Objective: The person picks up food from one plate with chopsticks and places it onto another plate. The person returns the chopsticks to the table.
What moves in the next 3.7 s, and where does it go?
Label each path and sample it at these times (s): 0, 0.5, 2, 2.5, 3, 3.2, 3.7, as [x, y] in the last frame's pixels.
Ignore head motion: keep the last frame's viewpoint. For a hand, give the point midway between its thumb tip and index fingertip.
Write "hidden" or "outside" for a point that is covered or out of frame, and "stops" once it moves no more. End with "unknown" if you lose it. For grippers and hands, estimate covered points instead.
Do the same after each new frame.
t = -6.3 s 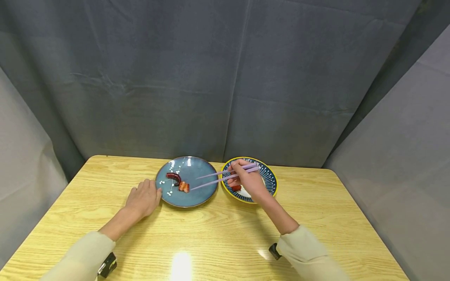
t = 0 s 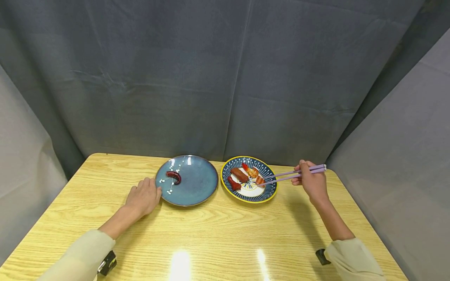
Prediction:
pair of purple chopsticks: [291, 174] [291, 174] [291, 175] [291, 175] [284, 167] [268, 164] hidden
right hand: [303, 164] [303, 164] [302, 166] [302, 164] [293, 157] [279, 154] unknown

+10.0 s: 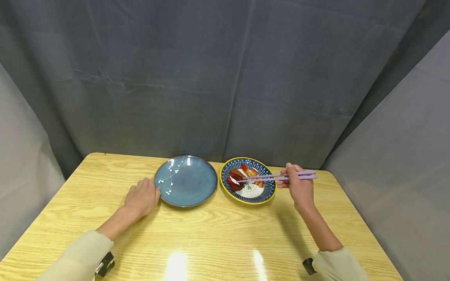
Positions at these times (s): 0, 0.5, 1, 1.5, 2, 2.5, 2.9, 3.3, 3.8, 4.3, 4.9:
pair of purple chopsticks: [276, 178] [283, 180] [286, 184] [287, 185] [287, 185] [287, 185] [287, 185] [287, 185] [287, 185] [289, 184] [292, 183]
dark red curved octopus tentacle: [239, 180] [245, 183] [250, 187] stops
right hand: [289, 167] [296, 170] [299, 173] [300, 174] [299, 174] [299, 174] [300, 174] [299, 174] [300, 174] [304, 173] [308, 173]

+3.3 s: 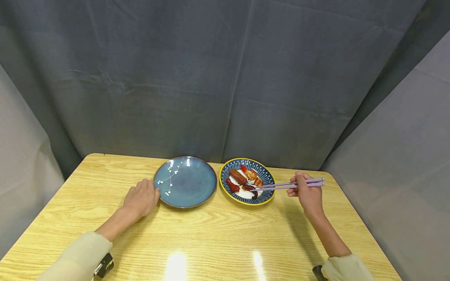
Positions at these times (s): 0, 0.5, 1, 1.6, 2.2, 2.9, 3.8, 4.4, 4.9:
pair of purple chopsticks: [286, 186] [286, 186] [288, 185] [291, 184] [305, 183] [308, 187] [302, 201] [294, 209] [292, 211]
right hand: [299, 175] [300, 175] [303, 174] [307, 174] [313, 175] [314, 180] [302, 202] [299, 214] [296, 217]

